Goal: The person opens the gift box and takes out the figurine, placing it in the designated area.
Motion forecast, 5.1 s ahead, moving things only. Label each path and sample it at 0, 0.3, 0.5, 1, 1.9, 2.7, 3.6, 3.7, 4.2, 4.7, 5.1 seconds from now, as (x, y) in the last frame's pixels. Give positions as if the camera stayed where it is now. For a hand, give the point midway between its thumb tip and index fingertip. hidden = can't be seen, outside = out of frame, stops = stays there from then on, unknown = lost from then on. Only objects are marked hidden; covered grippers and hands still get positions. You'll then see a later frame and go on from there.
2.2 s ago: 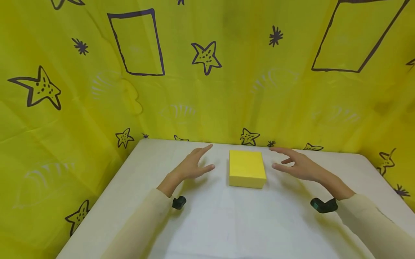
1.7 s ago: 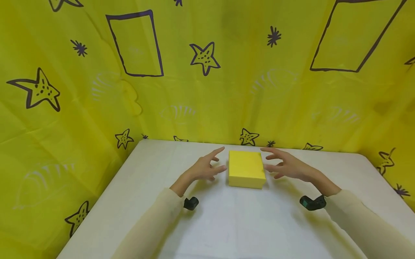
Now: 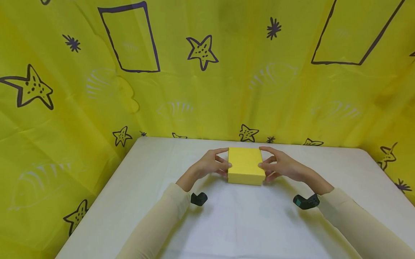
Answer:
yellow gift box lid: (246, 163) (246, 163) (246, 162) (247, 161) (247, 156) (247, 149) (245, 142) (245, 142) stops
left hand: (233, 158) (234, 158) (234, 157) (234, 156) (233, 152) (233, 144) (231, 138) (231, 137) (228, 132) (230, 135) (230, 139)
right hand: (264, 157) (264, 158) (264, 158) (264, 156) (266, 152) (268, 145) (266, 140) (266, 139) (267, 134) (265, 136) (266, 139)

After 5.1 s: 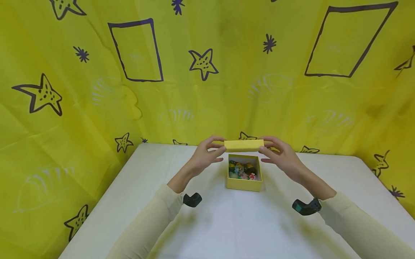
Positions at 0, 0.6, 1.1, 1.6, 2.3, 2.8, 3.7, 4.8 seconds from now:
yellow gift box lid: (244, 145) (241, 149) (239, 149) (228, 151) (207, 155) (193, 158) (181, 165) (181, 170)
left hand: (229, 146) (226, 151) (223, 151) (213, 154) (192, 158) (178, 162) (167, 168) (168, 172)
right hand: (263, 146) (263, 151) (260, 153) (249, 155) (225, 158) (211, 161) (198, 168) (198, 173)

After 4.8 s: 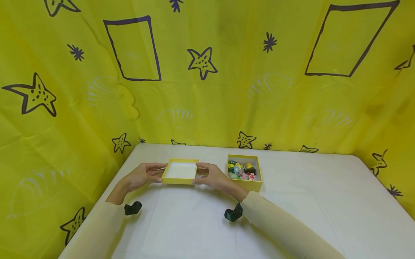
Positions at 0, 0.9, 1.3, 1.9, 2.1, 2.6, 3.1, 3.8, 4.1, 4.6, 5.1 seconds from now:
right hand: (197, 173) (197, 177) (197, 176) (197, 176) (197, 174) (197, 168) (198, 164) (203, 159) (208, 156) (219, 155) (229, 155)

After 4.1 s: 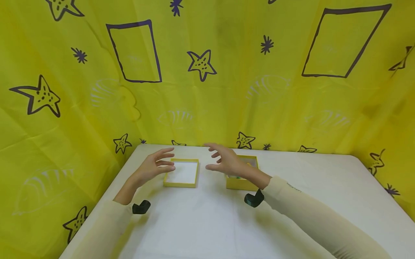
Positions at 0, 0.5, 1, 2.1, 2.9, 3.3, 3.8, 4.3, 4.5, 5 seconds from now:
left hand: (177, 159) (183, 157) (191, 156) (205, 160) (221, 163) (228, 166) (232, 167) stops
right hand: (208, 156) (218, 155) (228, 155) (242, 159) (243, 162) (243, 166) (241, 169) (241, 173) stops

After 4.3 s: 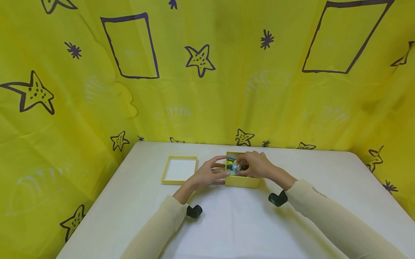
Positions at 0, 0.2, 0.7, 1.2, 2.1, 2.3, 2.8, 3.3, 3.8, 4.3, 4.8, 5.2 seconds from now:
small gray-white figurine: (239, 167) (238, 167) (239, 168) (239, 167) (241, 159) (242, 157) (243, 155) (246, 152) (254, 152) (264, 153) (269, 156) (271, 160)
right hand: (240, 170) (241, 171) (241, 172) (241, 171) (245, 160) (245, 159) (247, 156) (249, 154) (257, 153) (267, 155) (272, 157) (274, 161)

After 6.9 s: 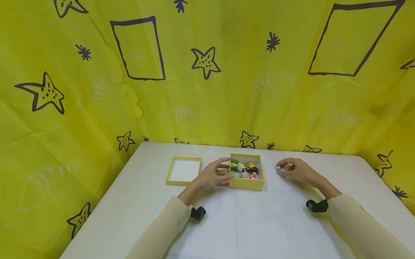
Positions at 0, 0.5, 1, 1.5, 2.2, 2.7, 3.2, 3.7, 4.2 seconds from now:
right hand: (281, 171) (281, 171) (280, 171) (282, 168) (283, 160) (282, 158) (281, 157) (279, 155) (271, 153)

